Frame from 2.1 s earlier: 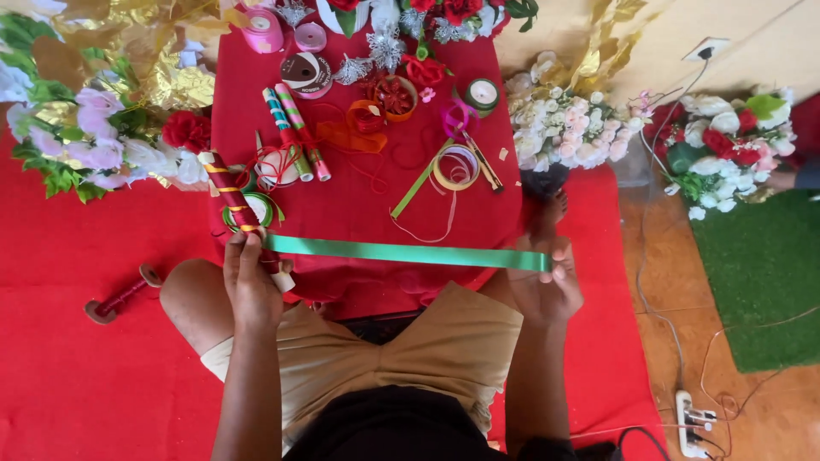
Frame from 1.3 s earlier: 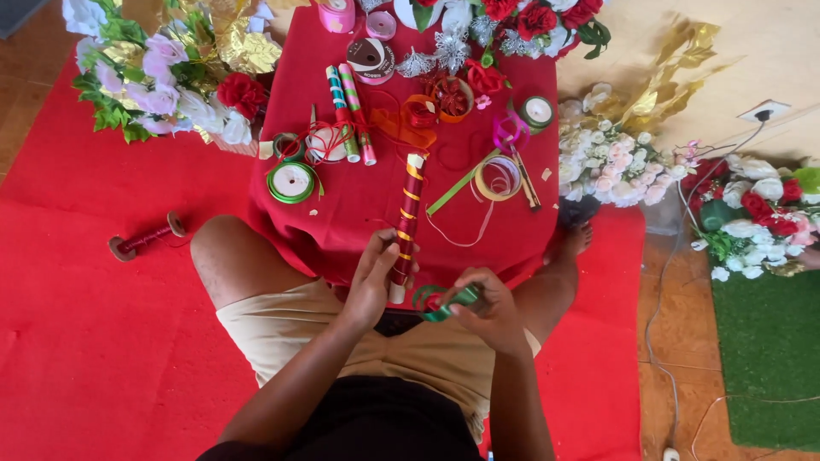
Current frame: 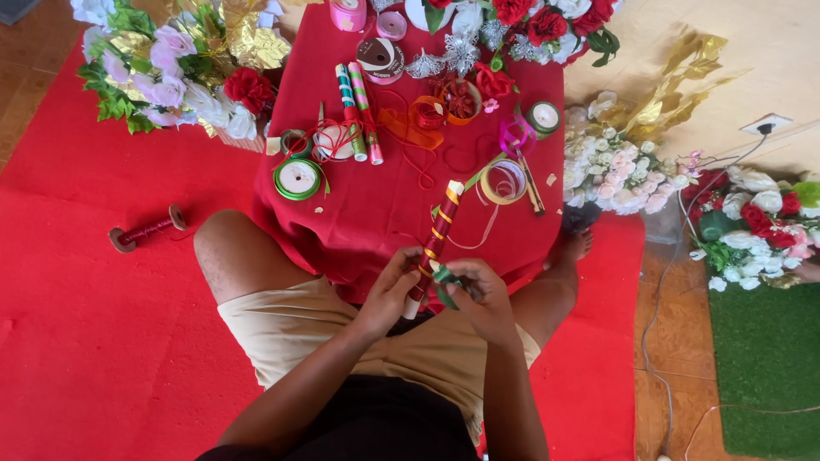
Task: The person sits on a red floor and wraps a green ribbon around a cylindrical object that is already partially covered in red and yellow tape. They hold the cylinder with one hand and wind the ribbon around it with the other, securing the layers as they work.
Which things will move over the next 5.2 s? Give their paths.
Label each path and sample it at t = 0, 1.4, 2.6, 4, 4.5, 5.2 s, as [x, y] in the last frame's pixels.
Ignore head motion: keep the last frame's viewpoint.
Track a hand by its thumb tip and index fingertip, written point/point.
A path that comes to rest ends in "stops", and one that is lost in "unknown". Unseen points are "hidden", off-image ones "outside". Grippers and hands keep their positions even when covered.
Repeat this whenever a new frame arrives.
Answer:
red and yellow wrapped cylinder: [433, 248] [426, 248] [413, 240] [408, 239] [411, 242] [417, 241]
green satin ribbon strip: [446, 283] [432, 271] [421, 262] [417, 260] [416, 265] [396, 241]
left hand: [417, 274]/[427, 257] [420, 265]/[422, 255] [405, 258]/[411, 247] [409, 258]/[416, 255] [411, 263]/[419, 259] [414, 263]/[413, 250]
right hand: [446, 287]/[447, 265] [430, 272]/[432, 260] [417, 265]/[420, 257] [420, 262]/[422, 254] [418, 264]/[421, 256] [423, 267]/[435, 238]

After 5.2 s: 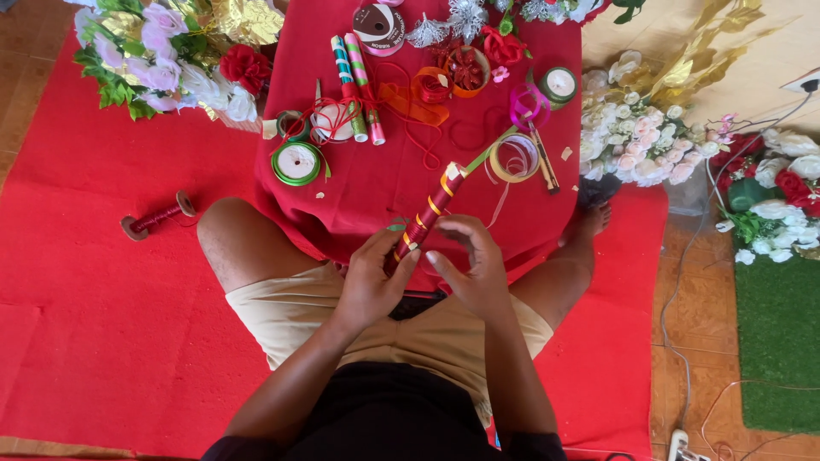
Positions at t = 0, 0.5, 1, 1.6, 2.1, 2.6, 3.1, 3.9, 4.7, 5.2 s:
red and yellow wrapped cylinder: [420, 227] [431, 243] [433, 243] [427, 236] [426, 232] [428, 236] [430, 235] [411, 230] [403, 236] [419, 240]
green satin ribbon strip: [397, 228] [410, 237] [413, 233] [399, 233] [407, 230] [389, 233] [409, 228] [421, 255] [412, 275] [424, 278]
left hand: [417, 250]/[416, 237] [422, 267]/[422, 247] [425, 266]/[422, 245] [428, 256]/[424, 240] [425, 254]/[422, 241] [427, 256]/[423, 239] [431, 258]/[427, 239] [411, 247]/[422, 250] [392, 258]/[425, 256] [409, 267]/[430, 250]
right hand: [427, 254]/[439, 223] [420, 272]/[432, 215] [422, 261]/[428, 217] [424, 255]/[436, 213] [417, 257]/[432, 218] [419, 257]/[435, 216] [441, 251]/[444, 209] [428, 265]/[434, 257] [426, 300]/[431, 297] [447, 270]/[429, 268]

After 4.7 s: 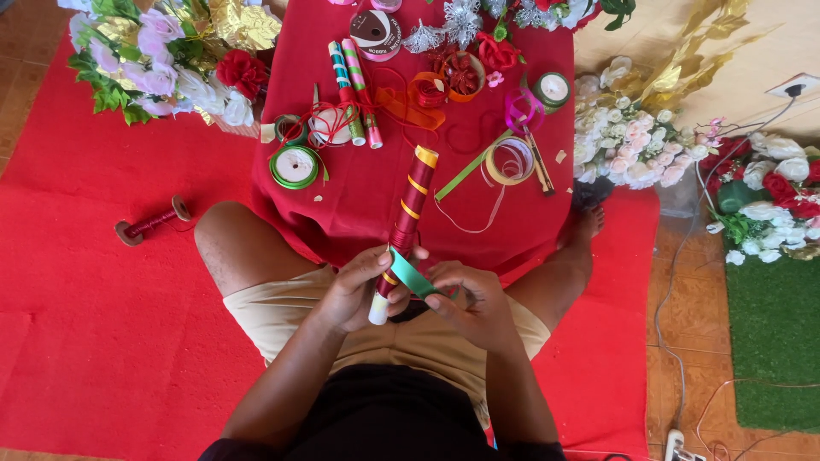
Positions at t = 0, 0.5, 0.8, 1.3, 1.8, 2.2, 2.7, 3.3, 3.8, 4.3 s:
red and yellow wrapped cylinder: [402, 236] [418, 240] [425, 253] [432, 259] [421, 247] [420, 239] [420, 239] [427, 237] [434, 238] [428, 226]
green satin ribbon strip: [411, 274] [422, 277] [427, 285] [431, 287] [427, 271] [426, 266] [419, 260] [420, 256] stops
left hand: [391, 258]/[423, 256] [408, 266]/[429, 250] [416, 275]/[426, 251] [424, 281]/[427, 256] [417, 267]/[421, 249] [411, 262]/[432, 255] [429, 275]/[433, 245] [435, 275]/[416, 230] [429, 268]/[418, 240] [417, 255]/[414, 224]
right hand: [424, 299]/[430, 296] [445, 269]/[428, 267] [443, 270]/[434, 270] [431, 273]/[425, 262] [434, 275]/[432, 266] [431, 277]/[436, 263] [434, 268]/[440, 257] [433, 264]/[440, 253] [429, 264]/[435, 256] [433, 263]/[443, 252]

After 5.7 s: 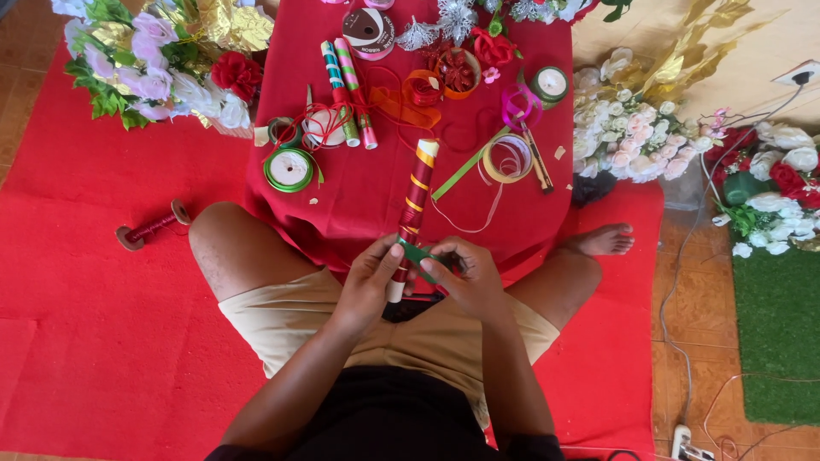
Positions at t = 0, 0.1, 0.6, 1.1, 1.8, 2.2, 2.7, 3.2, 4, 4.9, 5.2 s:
red and yellow wrapped cylinder: [411, 220] [409, 222] [411, 225] [408, 222] [408, 226] [411, 224] [409, 222] [408, 222] [402, 222] [393, 214] [394, 216]
left hand: [399, 248]/[414, 240] [396, 244]/[418, 241] [411, 254]/[419, 247] [398, 248]/[411, 238] [410, 262]/[410, 239] [410, 255]/[412, 239] [406, 251]/[415, 239] [414, 254]/[414, 234] [411, 256]/[409, 243] [394, 246]/[405, 227] [393, 247]/[398, 231]

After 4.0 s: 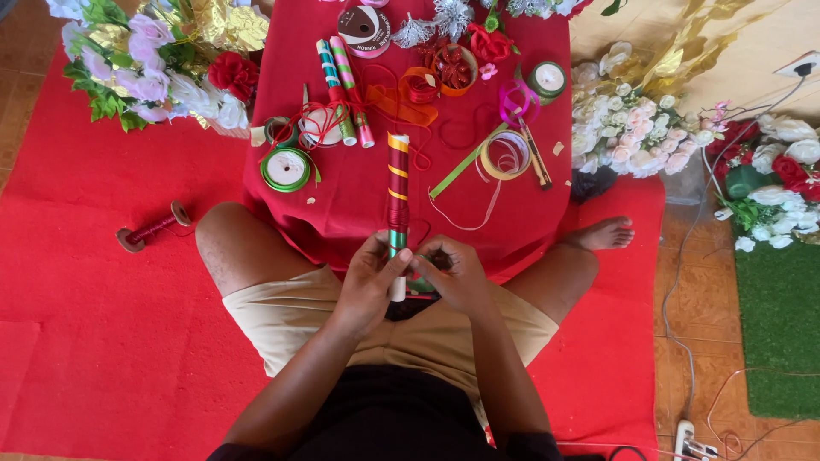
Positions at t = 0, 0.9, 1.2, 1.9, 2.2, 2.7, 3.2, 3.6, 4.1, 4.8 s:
red and yellow wrapped cylinder: [398, 219] [389, 211] [391, 213] [394, 214] [388, 213] [389, 213] [384, 211] stops
left hand: [408, 253]/[406, 240] [391, 243]/[401, 224] [390, 245]/[395, 228] [396, 248]/[400, 230] [391, 245]/[394, 230] [395, 246]/[393, 231] [390, 241]/[399, 223] [402, 248]/[401, 225] [391, 243]/[390, 230] [400, 249]/[401, 225]

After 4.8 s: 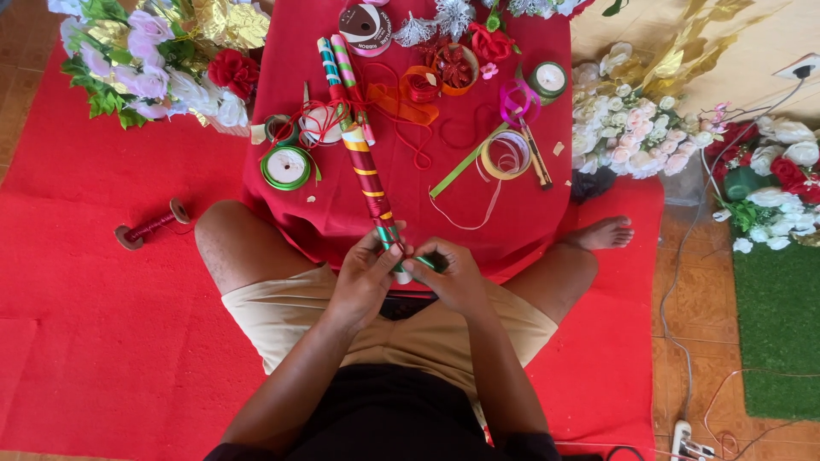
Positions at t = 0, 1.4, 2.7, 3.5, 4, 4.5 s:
left hand: [401, 249]/[401, 225] [390, 249]/[385, 229] [404, 246]/[385, 234] [396, 241]/[398, 227] [392, 250]/[407, 226] [403, 257]/[400, 219]

